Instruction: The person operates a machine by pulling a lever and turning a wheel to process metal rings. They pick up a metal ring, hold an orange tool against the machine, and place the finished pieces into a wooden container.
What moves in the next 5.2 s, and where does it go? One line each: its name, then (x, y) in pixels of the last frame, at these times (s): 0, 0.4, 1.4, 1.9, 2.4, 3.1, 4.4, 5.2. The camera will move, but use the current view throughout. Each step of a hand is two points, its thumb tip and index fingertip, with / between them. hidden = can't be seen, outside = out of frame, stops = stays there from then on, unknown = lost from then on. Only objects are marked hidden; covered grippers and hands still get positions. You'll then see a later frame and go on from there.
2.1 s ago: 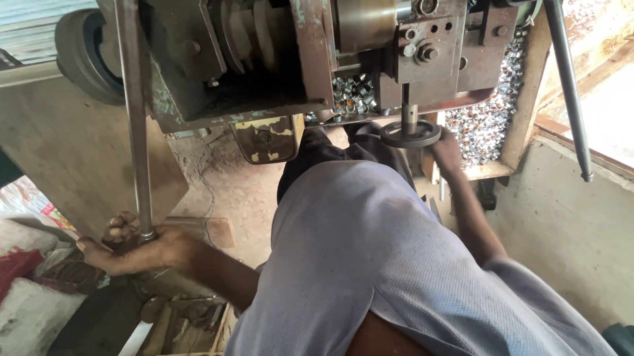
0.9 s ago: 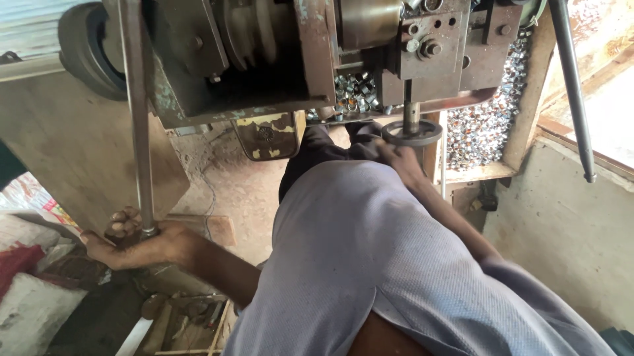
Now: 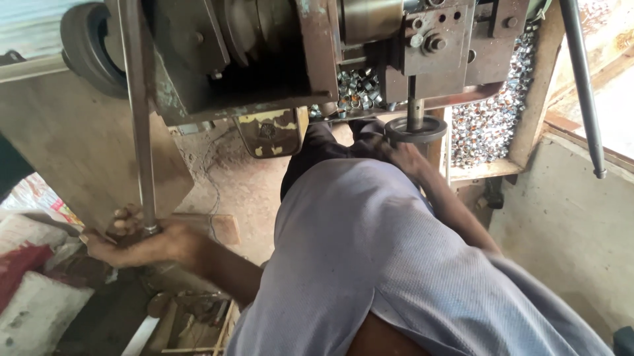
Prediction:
left hand: (97, 245)/(84, 227) (91, 241)/(88, 224) (91, 238)/(91, 222) (94, 241)/(96, 222) (94, 248)/(86, 226) (95, 239)/(91, 222) (97, 239)/(97, 220) (95, 241)/(89, 219)
right hand: (389, 142)/(388, 142) (398, 141)/(397, 133) (429, 125)/(413, 142) (413, 143)/(403, 143) (395, 146)/(389, 137) (457, 125)/(428, 131) (400, 145)/(394, 152) (403, 137)/(402, 130)

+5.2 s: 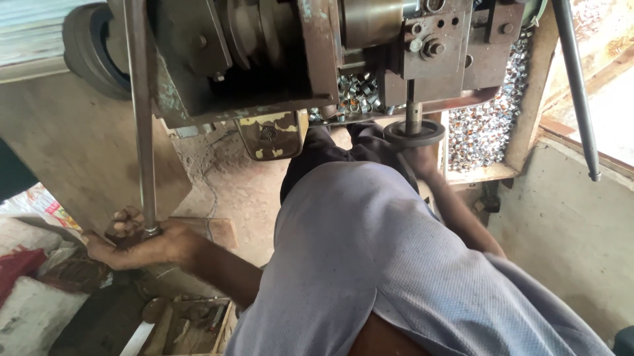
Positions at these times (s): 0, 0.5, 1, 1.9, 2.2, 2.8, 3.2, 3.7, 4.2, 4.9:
left hand: (93, 245)/(87, 223) (88, 242)/(91, 223) (91, 247)/(83, 224) (111, 246)/(94, 239) (85, 246)/(86, 227) (91, 246)/(91, 228) (89, 248)/(87, 229) (87, 245)/(85, 227) (99, 241)/(86, 231) (83, 242)/(86, 221)
right hand: (401, 140)/(401, 134) (461, 127)/(431, 137) (456, 126)/(431, 148) (400, 137)/(390, 133) (404, 153)/(397, 148) (443, 129)/(419, 142) (466, 120)/(437, 139) (391, 134)/(388, 139) (384, 148)/(381, 135) (399, 145)/(394, 137)

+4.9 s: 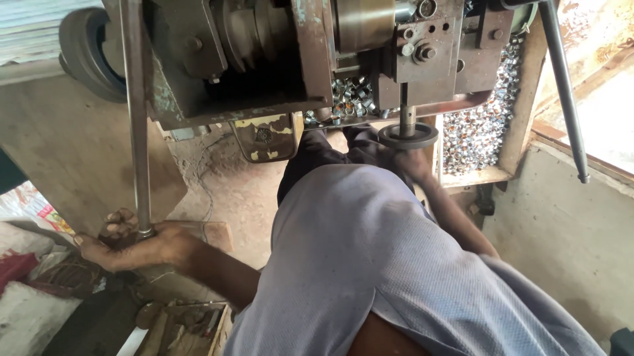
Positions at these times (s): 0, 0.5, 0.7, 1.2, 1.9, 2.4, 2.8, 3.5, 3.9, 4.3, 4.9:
left hand: (87, 245)/(91, 225) (88, 244)/(85, 224) (86, 244)/(81, 225) (87, 245)/(95, 229) (110, 239)/(93, 232) (87, 248)/(89, 226) (90, 245)/(92, 224) (92, 243)/(94, 227) (85, 251)/(89, 232) (106, 250)/(102, 232) (85, 247)/(81, 233)
right hand: (400, 148)/(395, 140) (460, 126)/(431, 141) (460, 125)/(432, 144) (390, 135)/(385, 146) (401, 137)/(392, 133) (400, 140)/(395, 136) (454, 127)/(424, 140) (449, 128)/(424, 150) (412, 138)/(406, 138) (393, 142)/(387, 136) (401, 144)/(396, 139)

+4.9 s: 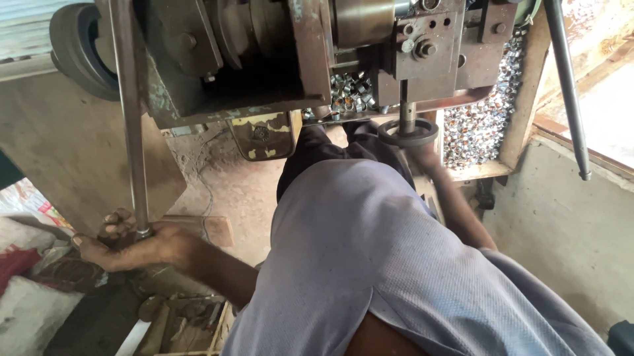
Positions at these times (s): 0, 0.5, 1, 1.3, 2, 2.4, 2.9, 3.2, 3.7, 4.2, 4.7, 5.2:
left hand: (82, 245)/(78, 231) (82, 245)/(85, 228) (84, 245)/(88, 228) (86, 243)/(96, 228) (104, 248)/(103, 231) (87, 246)/(89, 232) (91, 245)/(89, 229) (89, 246)/(88, 227) (92, 246)/(97, 229) (95, 247)/(94, 227) (97, 250)/(93, 228) (91, 249)/(87, 233)
right hand: (400, 139)/(395, 134) (455, 123)/(425, 136) (462, 121)/(436, 143) (398, 132)/(395, 137) (401, 135)/(397, 131) (417, 145)/(407, 145) (452, 128)/(422, 137) (459, 121)/(432, 145) (426, 126)/(415, 143) (414, 147)/(403, 149) (385, 143)/(385, 139) (399, 146)/(397, 144)

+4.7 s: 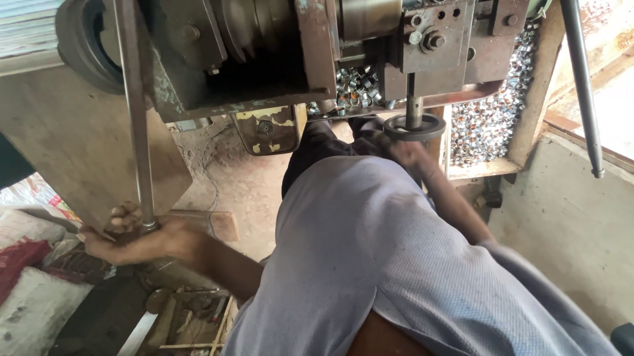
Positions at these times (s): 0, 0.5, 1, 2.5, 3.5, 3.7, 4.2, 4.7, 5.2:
left hand: (97, 246)/(93, 223) (91, 245)/(87, 228) (96, 247)/(91, 230) (88, 249)/(85, 227) (92, 246)/(85, 231) (91, 247)/(83, 230) (87, 244)/(85, 224) (130, 227)/(98, 237) (84, 247)/(79, 225)
right hand: (388, 139)/(387, 135) (401, 143)/(399, 141) (465, 119)/(435, 139) (391, 145)/(388, 143) (467, 120)/(440, 142) (465, 119)/(435, 141) (416, 134)/(408, 139) (397, 136)/(390, 131) (403, 137)/(399, 128)

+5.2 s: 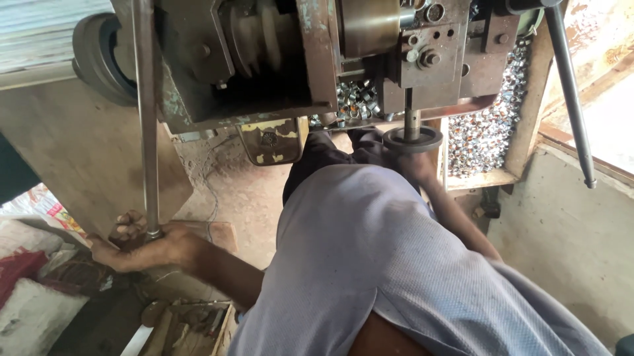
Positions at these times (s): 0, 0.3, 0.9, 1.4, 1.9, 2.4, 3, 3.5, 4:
long steel lever: (149, 120) (144, 122) (151, 120) (151, 128) (156, 129) (151, 124) (149, 122) (147, 121) (157, 131)
left hand: (94, 248)/(90, 227) (100, 251)/(92, 230) (101, 245)/(97, 227) (101, 250)/(97, 231) (121, 250)/(104, 243) (115, 253)/(93, 237) (105, 248)/(96, 227) (106, 248)/(95, 226) (77, 229)/(93, 217)
right hand: (404, 148)/(401, 139) (441, 130)/(419, 142) (465, 130)/(440, 152) (419, 149)/(413, 151) (398, 145)/(391, 139) (406, 145)/(408, 132) (464, 123)/(438, 144) (418, 135)/(408, 147) (397, 164)/(389, 162)

